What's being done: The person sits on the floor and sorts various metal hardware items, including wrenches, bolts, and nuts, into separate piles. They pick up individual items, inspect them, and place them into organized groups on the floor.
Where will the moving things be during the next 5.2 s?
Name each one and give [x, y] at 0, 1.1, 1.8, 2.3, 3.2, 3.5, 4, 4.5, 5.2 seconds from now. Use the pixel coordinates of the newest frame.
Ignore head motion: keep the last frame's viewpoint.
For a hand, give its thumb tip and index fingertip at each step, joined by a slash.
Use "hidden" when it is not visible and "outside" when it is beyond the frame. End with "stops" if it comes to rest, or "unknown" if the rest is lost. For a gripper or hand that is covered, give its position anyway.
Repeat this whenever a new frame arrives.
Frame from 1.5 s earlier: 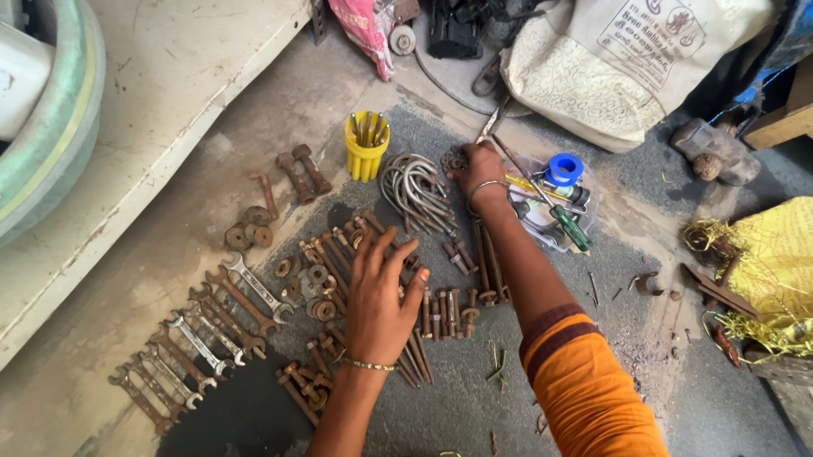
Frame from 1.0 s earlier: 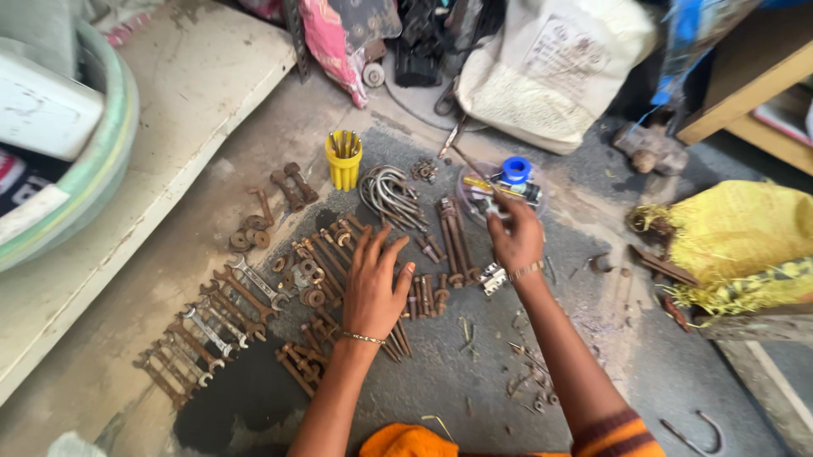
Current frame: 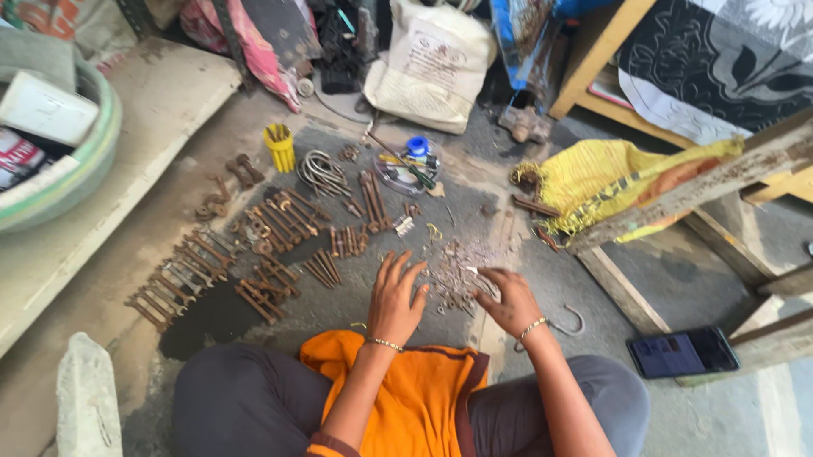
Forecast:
small metal nuts: hidden [443, 297] [443, 297] [443, 297] [443, 297] [443, 297] [448, 292] [468, 259] [458, 263]
left hand: [425, 288]/[422, 262] [439, 295]/[443, 275] [442, 297]/[441, 280] [441, 294]/[439, 285] [410, 290]/[412, 265] [411, 292]/[414, 266] [411, 291]/[414, 265] [415, 291]/[419, 266] [406, 278]/[412, 256]
right hand: [474, 294]/[480, 270] [480, 290]/[478, 278] [481, 260]/[474, 252] [460, 297]/[461, 290] [499, 262]/[498, 257] [457, 287]/[454, 283] [449, 300]/[449, 290] [485, 248]/[465, 248] [470, 270]/[452, 255]

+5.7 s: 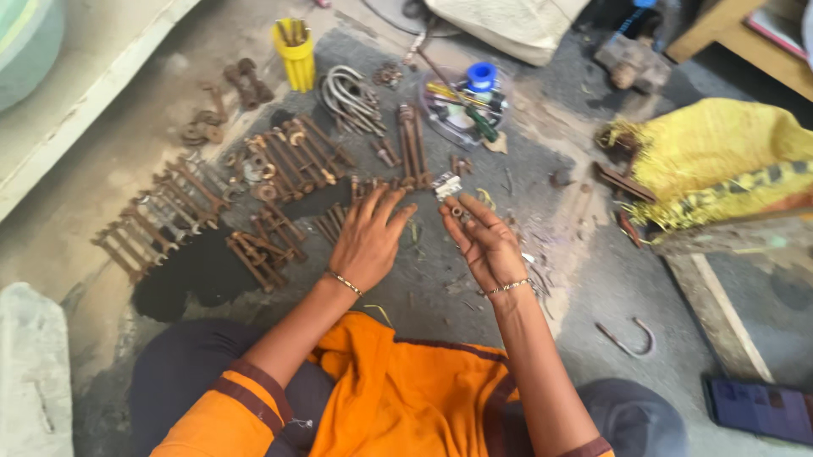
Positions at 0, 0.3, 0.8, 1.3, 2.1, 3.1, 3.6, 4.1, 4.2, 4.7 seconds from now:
small metal nuts: [456, 212] [400, 165] [391, 115] [389, 78] [382, 79] stops
left hand: [394, 232]/[410, 205] [371, 197]/[371, 161] [347, 157]/[325, 116] [348, 144]/[329, 115] [343, 143]/[328, 117] [352, 167]/[340, 130] [424, 250]/[430, 217] [474, 278]/[475, 248] [475, 276]/[476, 247] [454, 266]/[463, 242]
right hand: [468, 222]/[459, 197] [413, 173]/[407, 156] [406, 125]/[400, 106] [399, 81]/[394, 75] [393, 102]/[390, 71] [457, 159]/[448, 144] [540, 282]/[534, 260] [544, 266]/[537, 255] [530, 264]/[522, 256] [510, 259]/[515, 259]

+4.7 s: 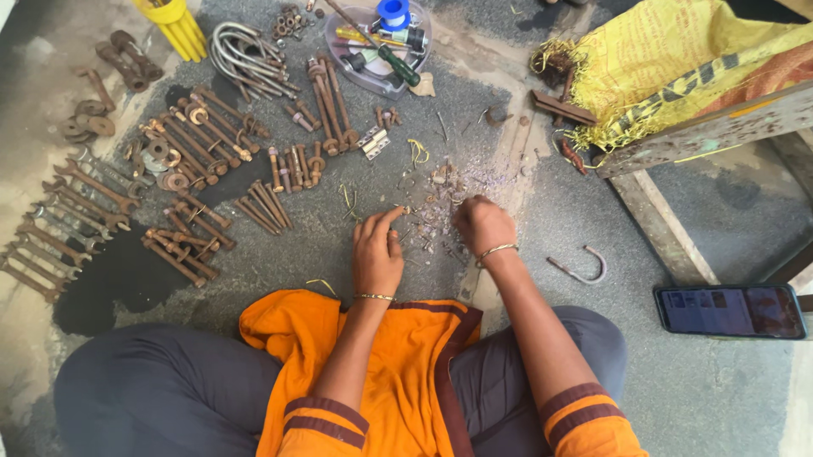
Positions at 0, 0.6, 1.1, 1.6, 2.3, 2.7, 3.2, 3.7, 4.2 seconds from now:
tiny metal screw: hidden [453, 226] [420, 228] [380, 223] [365, 223] [372, 223] stops
left hand: [392, 234]/[399, 207] [383, 227]/[386, 202] [417, 236]/[414, 221] [386, 221]/[383, 211] [372, 217]/[365, 205] [382, 219]/[374, 209] stops
right hand: [457, 218]/[462, 217] [457, 230]/[464, 226] [424, 233]/[419, 233] [428, 253]/[421, 244] [450, 218]/[451, 212] [417, 231]/[421, 225] [460, 207]/[459, 200] [450, 215]/[455, 212] [453, 219]/[449, 214]

